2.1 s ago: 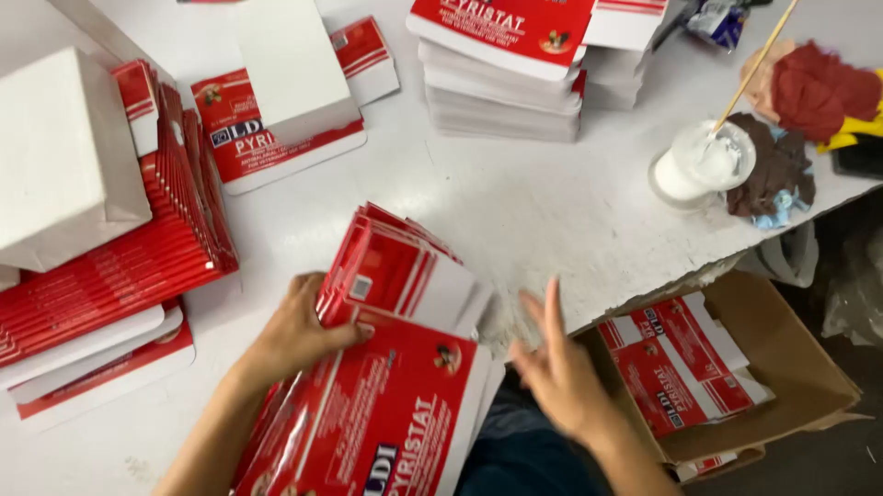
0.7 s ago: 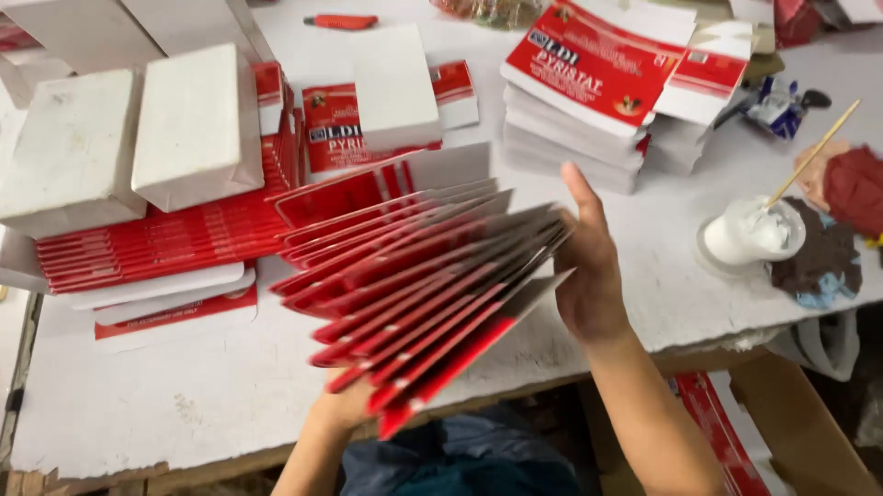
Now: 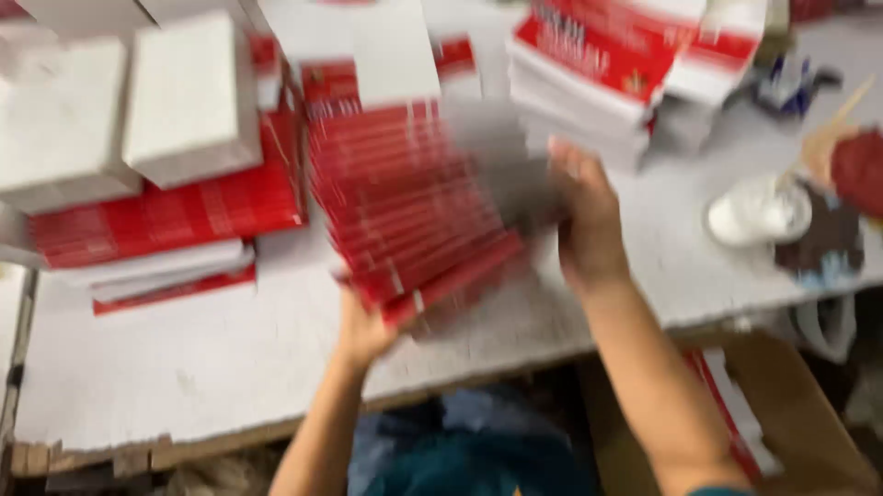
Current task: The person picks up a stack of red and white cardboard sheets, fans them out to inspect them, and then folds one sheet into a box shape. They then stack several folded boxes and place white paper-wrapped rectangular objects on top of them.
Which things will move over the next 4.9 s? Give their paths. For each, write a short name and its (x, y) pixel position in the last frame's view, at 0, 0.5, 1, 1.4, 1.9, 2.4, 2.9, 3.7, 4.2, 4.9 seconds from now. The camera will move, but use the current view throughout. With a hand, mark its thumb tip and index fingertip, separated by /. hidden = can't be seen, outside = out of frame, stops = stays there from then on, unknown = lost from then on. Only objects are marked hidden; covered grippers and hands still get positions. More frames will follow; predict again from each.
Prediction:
stack of folded red cartons: (428, 214) (449, 255) (425, 242) (431, 241) (433, 248) (428, 252) (439, 258) (437, 212) (434, 234) (450, 237)
left hand: (421, 299)/(400, 253) (440, 299)/(436, 214) (361, 309)/(350, 176) (369, 318)/(352, 183) (384, 287)/(329, 233) (337, 334)/(275, 211) (357, 348)/(246, 242) (360, 268)/(343, 181) (391, 277)/(338, 227) (217, 254)/(254, 193)
right hand: (566, 165)/(555, 148) (532, 317)/(559, 155) (527, 275)/(483, 133) (540, 293)/(517, 149) (510, 281)/(503, 176) (559, 301)/(598, 156) (573, 310)/(645, 176) (532, 262)/(509, 138) (490, 264)/(501, 170) (474, 279)/(432, 159)

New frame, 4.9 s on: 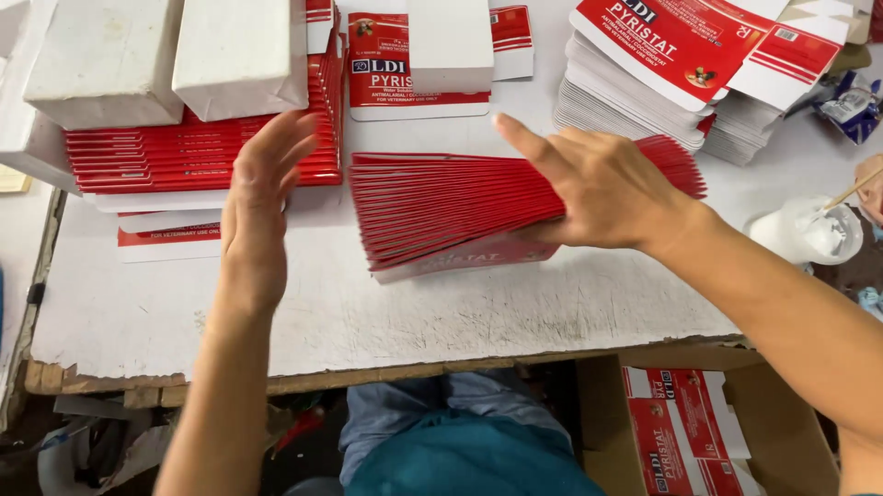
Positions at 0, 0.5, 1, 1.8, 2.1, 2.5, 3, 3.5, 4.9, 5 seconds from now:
stack of folded red cartons: (504, 204) (549, 251) (563, 258) (518, 294) (523, 290) (528, 274) (523, 263) (523, 268) (522, 266) (529, 240)
left hand: (286, 176)/(318, 128) (406, 291)/(389, 255) (345, 277)/(346, 281) (380, 285)/(383, 253) (387, 284)/(383, 273) (433, 255)/(371, 254) (223, 154)/(208, 214) (425, 233)/(395, 213) (416, 307)/(399, 246) (431, 284)/(401, 222)
right hand: (518, 252)/(503, 119) (586, 242)/(622, 171) (600, 248)/(644, 186) (518, 303)/(519, 212) (522, 293)/(515, 202) (510, 294)/(511, 177) (511, 292)/(520, 169) (507, 290)/(518, 172) (629, 304)/(699, 175) (645, 271)/(700, 114)

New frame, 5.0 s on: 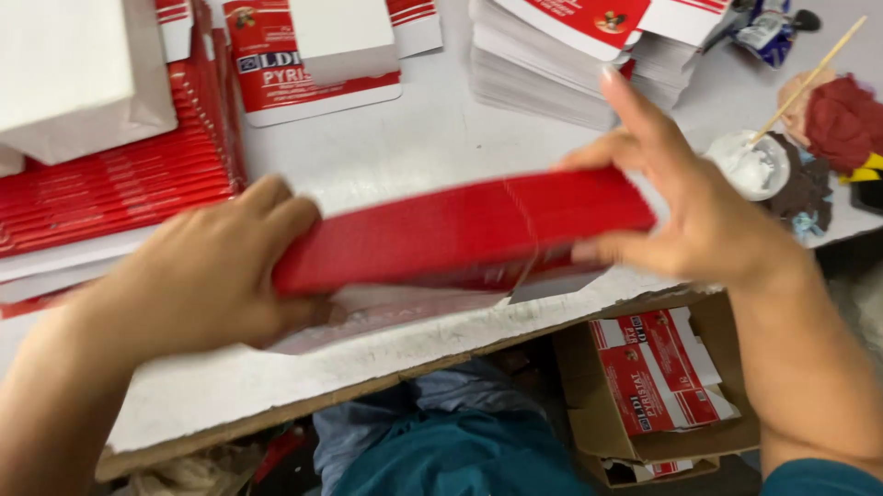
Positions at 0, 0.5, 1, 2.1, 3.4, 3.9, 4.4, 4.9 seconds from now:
stack of folded red cartons: (448, 241) (419, 258) (421, 281) (415, 308) (414, 204) stops
red and white Pyristat carton: (600, 19) (600, 19) (600, 19) (493, 128) (447, 361) (433, 318) stops
left hand: (342, 311)/(301, 240) (368, 231)/(353, 183) (347, 268)/(276, 232) (345, 298)/(385, 250) (266, 270)/(329, 282) (367, 307)/(317, 263) (394, 330)/(324, 264) (390, 323)/(317, 262)
right hand: (575, 262)/(605, 78) (493, 176)/(494, 145) (515, 244)/(565, 174) (555, 226)/(543, 167) (573, 255)/(534, 211) (532, 270)/(567, 194) (582, 283)/(636, 209) (702, 196)/(742, 176)

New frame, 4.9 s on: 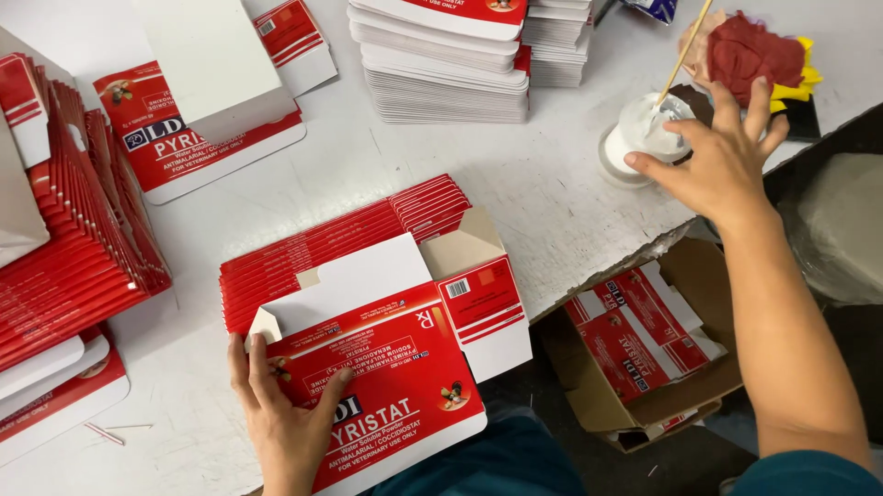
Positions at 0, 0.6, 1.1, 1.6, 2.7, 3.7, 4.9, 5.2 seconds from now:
red and white Pyristat carton: (386, 358) (389, 355) (390, 348) (386, 352) (399, 386) (382, 378) (381, 371) (375, 376)
red and white Pyristat carton: (469, 11) (469, 11) (469, 11) (469, 11) (469, 11) (469, 11) outside (426, 37)
left hand: (347, 374)/(252, 334) (349, 380)/(256, 337) (352, 375)/(258, 345) (354, 374)/(262, 342) (278, 369)/(268, 327) (373, 363)/(265, 325) (410, 357)/(381, 312) (390, 362)/(360, 310)
right hand: (633, 167)/(668, 136) (630, 172)/(666, 136) (581, 223)/(562, 198) (510, 260)/(479, 245) (503, 252)/(551, 160) (449, 321)/(446, 298) (488, 58)/outside (491, 88)/(473, 50)

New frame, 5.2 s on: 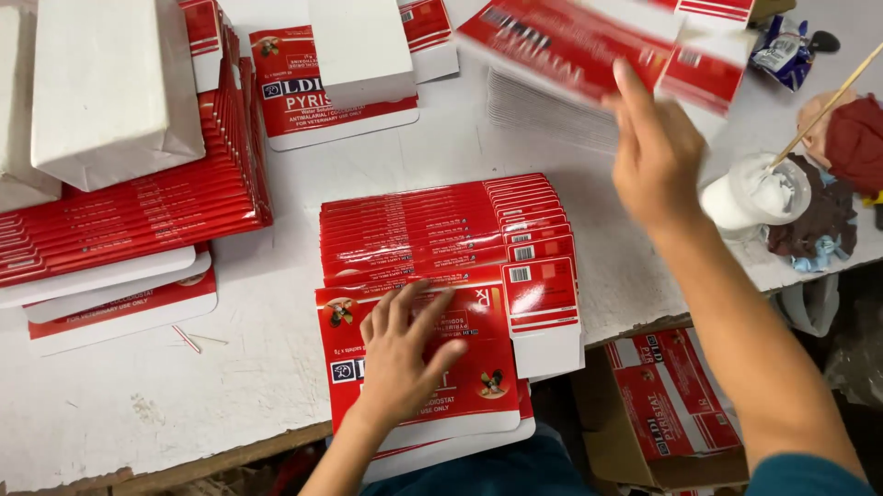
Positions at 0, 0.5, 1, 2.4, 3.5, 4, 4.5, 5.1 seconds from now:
red and white Pyristat carton: (439, 351) (438, 401) (437, 455) stops
red and white Pyristat carton: (600, 48) (462, 371) (497, 391) (452, 356) (457, 377) (443, 331) (467, 359) (440, 342)
left hand: (460, 341)/(439, 287) (328, 308)/(345, 313) (361, 294)/(361, 301) (417, 343)/(353, 294) (351, 314)/(361, 322) (432, 326)/(357, 273) (417, 340)/(345, 289) (408, 341)/(432, 307)
right hand: (625, 109)/(626, 70) (617, 280)/(664, 197) (638, 283)/(578, 247) (398, 346)/(381, 285) (570, 268)/(572, 225) (492, 294)/(481, 280) (614, 268)/(627, 208) (549, 209)/(595, 133)

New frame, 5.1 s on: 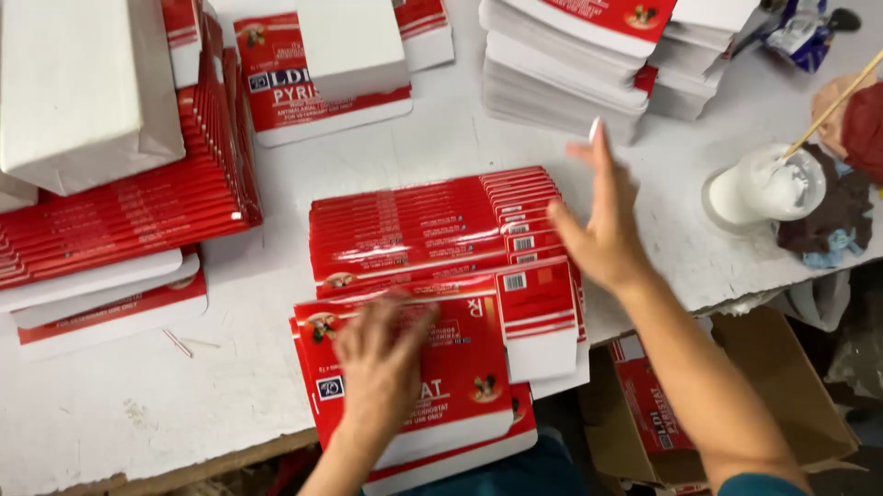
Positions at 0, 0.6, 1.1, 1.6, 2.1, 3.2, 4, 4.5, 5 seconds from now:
red and white Pyristat carton: (435, 358) (507, 477) stops
red and white Pyristat carton: (614, 17) (472, 239) (398, 385) (428, 401) (482, 352) (474, 333) (447, 344) (421, 356) (456, 370)
left hand: (408, 344)/(432, 309) (317, 323)/(371, 282) (264, 358)/(296, 328) (295, 326)/(315, 320) (421, 347)/(343, 285) (420, 341)/(344, 283) (430, 343)/(346, 289) (396, 337)/(321, 312) (362, 321)/(369, 310)
right hand: (555, 206)/(604, 126) (599, 326)/(575, 312) (574, 300)/(627, 210) (606, 299)/(584, 280) (705, 225)/(803, 179) (704, 252)/(691, 218) (414, 304)/(387, 278) (503, 287)/(524, 236) (572, 280)/(604, 226)

